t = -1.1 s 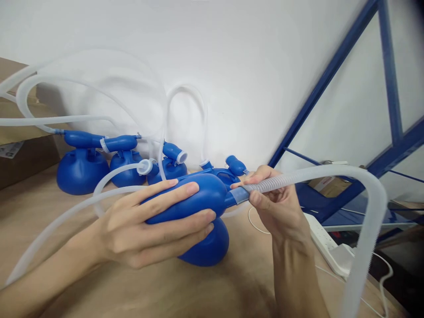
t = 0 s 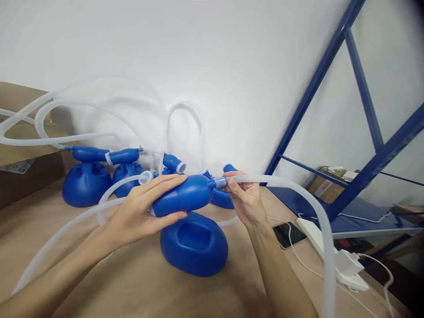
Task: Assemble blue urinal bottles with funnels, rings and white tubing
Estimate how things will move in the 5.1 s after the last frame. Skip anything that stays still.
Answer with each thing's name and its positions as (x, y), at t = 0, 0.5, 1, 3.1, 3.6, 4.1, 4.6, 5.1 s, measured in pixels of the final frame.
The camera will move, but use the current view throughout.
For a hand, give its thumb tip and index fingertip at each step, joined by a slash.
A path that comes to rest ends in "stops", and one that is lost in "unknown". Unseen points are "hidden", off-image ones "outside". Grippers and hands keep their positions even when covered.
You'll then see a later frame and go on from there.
blue funnel with handle: (182, 194) (177, 191) (175, 190) (192, 190) (196, 188) (193, 191) (208, 189) (210, 192)
white corrugated tube: (322, 216) (313, 217) (302, 221) (281, 244) (285, 248) (288, 250) (327, 247) (341, 235)
translucent lid with strap: (104, 252) (104, 252) (104, 252) (104, 252) (98, 257) (134, 225) (182, 189) (189, 198)
left hand: (185, 212)/(188, 178) (180, 207)/(179, 173) (179, 205)/(178, 172) (153, 196)/(160, 181) (113, 254)/(126, 235) (123, 233)/(136, 208) (177, 199)/(192, 177) (205, 208)/(214, 201)
right hand: (228, 178)/(223, 174) (218, 181)/(212, 185) (215, 181)/(210, 181) (205, 180)/(198, 178) (211, 180)/(203, 180) (207, 181)/(199, 179) (221, 169)/(204, 175) (221, 167)/(202, 181)

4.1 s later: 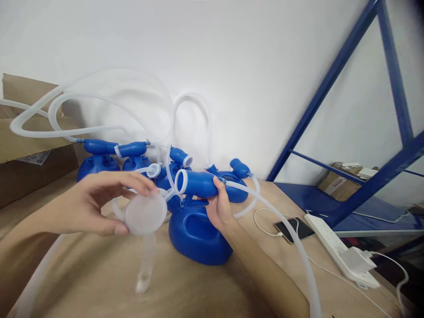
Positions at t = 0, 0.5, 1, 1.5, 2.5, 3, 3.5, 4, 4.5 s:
blue funnel with handle: (200, 184) (216, 182) (218, 185) (200, 176) (211, 197) (209, 197) (198, 193) (200, 190) (202, 191)
white corrugated tube: (298, 246) (343, 244) (363, 233) (402, 165) (324, 203) (341, 209) (327, 220) (307, 240) (304, 240)
translucent lid with strap: (145, 215) (192, 181) (199, 190) (176, 170) (189, 206) (191, 192) (183, 183) (186, 195) (187, 197)
left hand: (135, 222)/(146, 199) (185, 192)/(200, 170) (214, 201)/(223, 194) (208, 186)/(193, 165) (220, 248)/(221, 178) (188, 171)/(205, 181) (195, 176)/(198, 178) (198, 186)/(201, 185) (200, 188)/(203, 186)
right hand: (214, 174)/(206, 173) (230, 163)/(211, 168) (229, 160)/(209, 174) (222, 218)/(229, 166) unknown

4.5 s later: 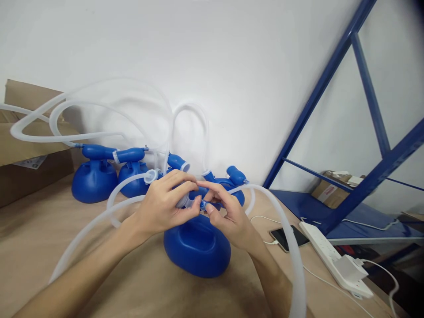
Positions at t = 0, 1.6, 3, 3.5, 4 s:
blue funnel with handle: (199, 196) (205, 200) (253, 163) (197, 180) (208, 198)
white corrugated tube: (293, 243) (287, 247) (335, 284) (315, 282) (263, 244)
translucent lid with strap: (185, 201) hidden (280, 147) (212, 135) (229, 191)
right hand: (204, 205)/(194, 184) (205, 207)/(197, 177) (264, 199)/(282, 189) (218, 238)/(221, 190) (205, 241)/(207, 231)

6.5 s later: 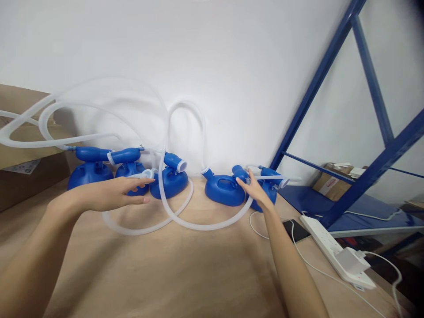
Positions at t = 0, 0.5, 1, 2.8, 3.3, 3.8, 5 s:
blue urinal bottle: (225, 190) (222, 186) (218, 187) (207, 209) (211, 209) (211, 213) (212, 217)
blue funnel with handle: (240, 174) (240, 173) (237, 176) (235, 193) (234, 192) (226, 187) (218, 185)
white corrugated tube: (166, 205) (166, 205) (167, 208) (82, 243) (81, 245) (75, 260) (70, 269)
left hand: (149, 196)/(153, 181) (159, 203)/(162, 187) (166, 202)/(170, 187) (202, 190)/(199, 191) (200, 194)/(201, 189) (189, 187)/(185, 192) (183, 194)/(182, 195)
right hand: (237, 177)/(247, 167) (241, 181)/(243, 176) (228, 187)/(233, 179) unknown

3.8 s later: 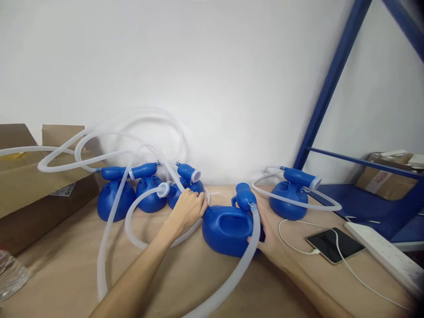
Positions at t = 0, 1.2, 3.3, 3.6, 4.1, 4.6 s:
blue urinal bottle: (231, 231) (233, 234) (241, 250) stops
blue funnel with handle: (245, 196) (235, 194) (234, 196) (218, 169) (160, 230) (186, 260)
white corrugated tube: (102, 283) (99, 292) outside outside outside outside
white sealing ring: hidden hidden (174, 268) (166, 277) stops
translucent lid with strap: hidden hidden hidden hidden (136, 222) (164, 251)
white funnel rim ring: hidden hidden hidden hidden (142, 218) (168, 248)
left hand: (205, 199)/(201, 204) (199, 207)/(198, 207) (183, 271)/(173, 276) (166, 248)/(170, 236) (144, 227)/(150, 217) (170, 252)/(174, 240)

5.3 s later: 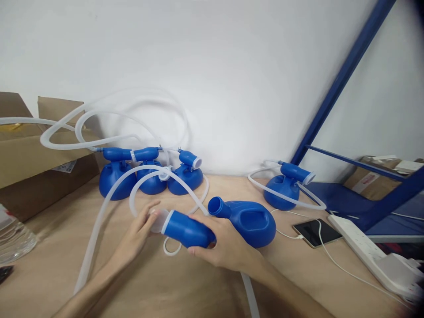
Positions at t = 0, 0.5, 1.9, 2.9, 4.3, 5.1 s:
blue funnel with handle: (188, 231) (193, 219) (186, 235) (190, 229) (164, 216) (160, 218)
white corrugated tube: (81, 283) (84, 286) (80, 278) (64, 291) (63, 288) (71, 291)
translucent lid with strap: (158, 219) (159, 216) (114, 247) stops
white funnel rim ring: (168, 222) (178, 205) (169, 227) (113, 248) stops
left hand: (159, 208)/(160, 202) (174, 229)/(175, 223) (170, 230)/(168, 227) (174, 238)/(170, 218) (158, 210)/(153, 203) (147, 211)/(147, 202)
right hand: (189, 250)/(187, 214) (194, 228)/(193, 206) (189, 245)/(184, 216) (193, 251)/(187, 212) (183, 218)/(189, 211) (181, 214)/(207, 217)

